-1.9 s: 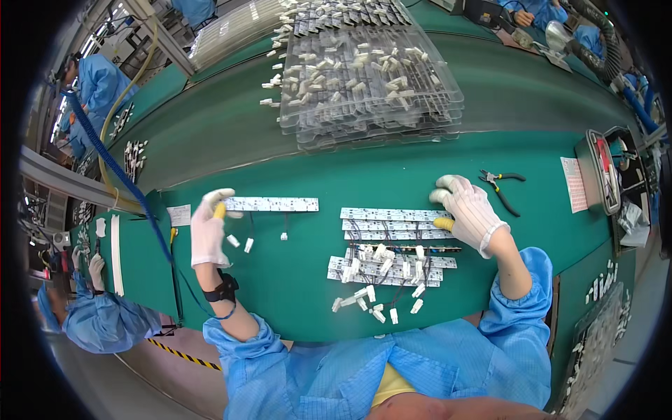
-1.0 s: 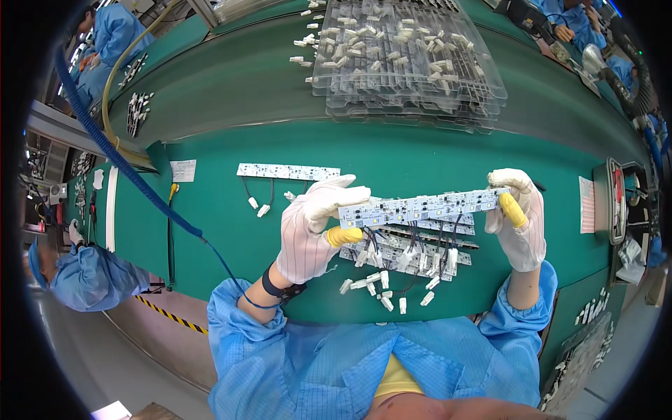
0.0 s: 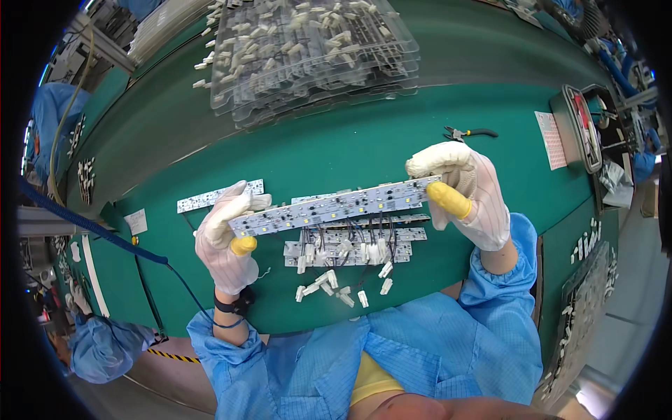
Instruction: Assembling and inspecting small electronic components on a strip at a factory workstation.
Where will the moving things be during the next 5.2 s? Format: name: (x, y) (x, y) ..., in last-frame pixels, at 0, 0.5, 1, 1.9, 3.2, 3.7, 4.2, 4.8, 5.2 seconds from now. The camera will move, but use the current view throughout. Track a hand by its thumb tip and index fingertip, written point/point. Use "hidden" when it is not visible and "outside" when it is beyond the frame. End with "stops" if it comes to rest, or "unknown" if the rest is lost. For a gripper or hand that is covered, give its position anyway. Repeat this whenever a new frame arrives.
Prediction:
white LED circuit strip with wires (snapped to two sections): (336, 207) (326, 204) (327, 204) (327, 201) (318, 209) (320, 215) (320, 213) (323, 213) (351, 205)
left hand: (254, 235)/(246, 195) (241, 212)/(241, 187) (267, 255)/(254, 206) (258, 228)/(255, 208) (249, 253)/(246, 210) (255, 257)/(235, 221) (240, 248)/(237, 209) (244, 244)/(243, 203) (256, 200)/(257, 190)
right hand: (429, 189)/(417, 164) (430, 201)/(407, 167) (432, 177)/(413, 150) (428, 164)/(409, 153) (439, 174)/(393, 153) (441, 173)/(414, 147) (442, 175)/(417, 150) (440, 167)/(412, 153) (393, 183)/(386, 168)

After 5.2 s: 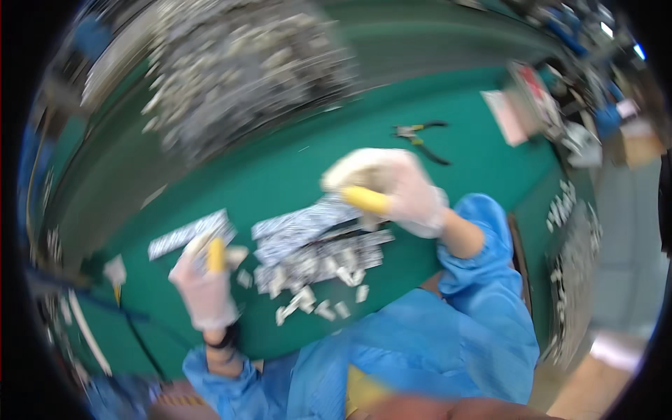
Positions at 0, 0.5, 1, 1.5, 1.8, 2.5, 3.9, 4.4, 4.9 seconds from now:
white LED circuit strip with wires (snapped to two sections): (307, 228) (320, 195) stops
short white LED circuit board piece: (215, 239) (191, 250) (189, 253) (294, 221) (324, 198) (316, 221) (326, 236) (503, 117) hidden
left hand: (216, 241)/(215, 230) (182, 253)/(197, 232) (181, 255)/(194, 231) (267, 218)/(303, 195) (307, 227)/(306, 167) (306, 227)/(307, 195) (288, 263)/(302, 189) (235, 256)/(239, 208) (177, 242)/(194, 210)
right hand: (343, 198)/(333, 184) (485, 92)/(490, 79) (486, 99)/(488, 89) (448, 140)/(434, 94) (370, 235)/(355, 151) (339, 241)/(342, 170) (349, 226)/(337, 120) (511, 120)/(506, 111) (553, 187)/(561, 183)

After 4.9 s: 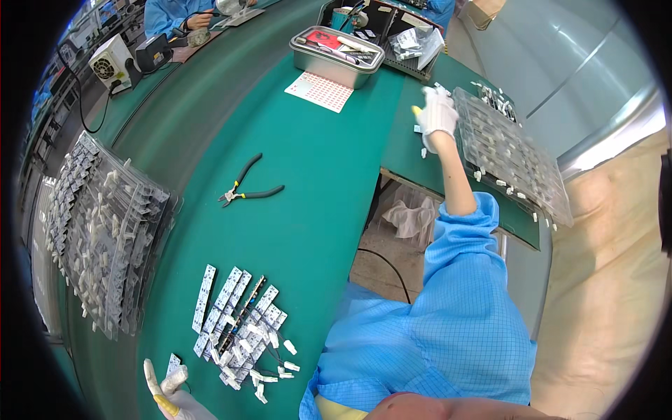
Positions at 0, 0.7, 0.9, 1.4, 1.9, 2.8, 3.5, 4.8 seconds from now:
white LED circuit strip with wires (snapped to two sections): (205, 298) (188, 324) (189, 338) (189, 342) (196, 348) (193, 353) (191, 353) (199, 348)
black and yellow cutting pliers: (247, 187) (247, 187) (247, 187) (247, 187) (247, 187) (247, 187) (247, 187) (216, 303)
left hand: (154, 388)/(150, 361) (166, 375)/(147, 345) (165, 392)/(153, 344) (205, 372)/(177, 361) (215, 378)/(181, 368) (209, 383)/(181, 367) (190, 379)/(176, 365) (195, 375)/(183, 356)
right hand: (414, 105)/(420, 95) (195, 306)/(182, 296) (206, 324)/(187, 310) (202, 320)/(185, 299) (202, 306)/(190, 292) (198, 315)/(189, 295) (202, 327)/(192, 310) (237, 307)/(201, 282)

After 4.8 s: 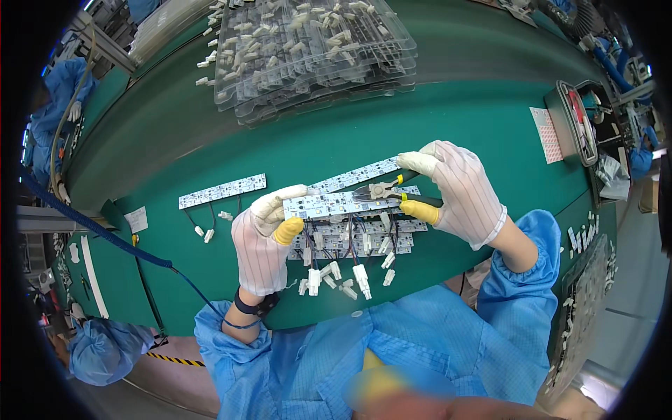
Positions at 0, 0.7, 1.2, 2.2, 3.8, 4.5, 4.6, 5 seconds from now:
white LED circuit strip with wires (snapped to two sections): (342, 203) (351, 205) (341, 194) (334, 197) (334, 188) (211, 183) stops
black and yellow cutting pliers: (399, 189) (467, 137) stops
left hand: (305, 220)/(296, 189) (315, 225)/(304, 188) (304, 233)/(284, 191) (291, 226)/(276, 183) (276, 204)/(280, 183) (187, 198)/(187, 180) (183, 194)/(179, 176) (251, 213)/(261, 157)
right hand: (405, 209)/(407, 161) (465, 140)/(468, 117) (387, 182)/(376, 157) (402, 182)/(379, 159) (401, 182)/(384, 172) (398, 167)/(388, 141) (407, 153)/(391, 135) (435, 158)/(419, 132)

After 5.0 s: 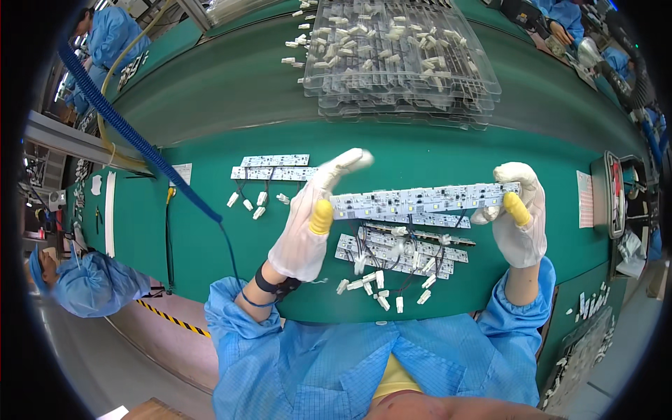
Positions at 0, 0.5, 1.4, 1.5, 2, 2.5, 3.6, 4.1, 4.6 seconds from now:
long white LED circuit strip with wires: (424, 199) (417, 203) (406, 207) (403, 206) (405, 206) (404, 201) stops
left hand: (338, 205)/(349, 153) (362, 243)/(355, 196) (342, 215)/(332, 186) (335, 209)/(333, 184) (318, 201)/(311, 171) (318, 188)/(310, 161) (326, 205)/(323, 171) (327, 194)/(320, 161) (317, 182)/(309, 154)
right hand: (505, 201)/(495, 174) (489, 189)/(479, 170) (493, 203)/(479, 181) (496, 202)/(478, 182) (490, 213)/(477, 189) (492, 214)/(474, 184) (500, 200)/(476, 175) (492, 209)/(473, 182) (488, 208)/(463, 190)

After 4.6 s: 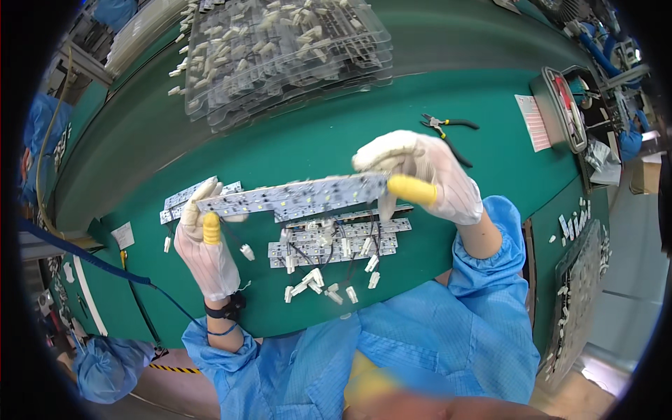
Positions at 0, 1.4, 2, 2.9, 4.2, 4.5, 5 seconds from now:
long white LED circuit strip with wires: (294, 195) (309, 181) (299, 182) (205, 181) stops
long white LED circuit strip with wires: (328, 209) (328, 209) (328, 209) (331, 207) (310, 201) stops
left hand: (212, 210)/(207, 181) (222, 209)/(229, 185) (215, 205)/(235, 186) (218, 228)/(250, 183) (236, 232)/(231, 202) (234, 236)/(222, 199) (221, 210)/(226, 188)
right hand: (394, 175)/(364, 163) (402, 145)/(381, 157) (397, 155)/(374, 158) (414, 164)/(405, 134) (402, 171)/(385, 153) (401, 176)/(386, 154) (410, 186)/(379, 162)

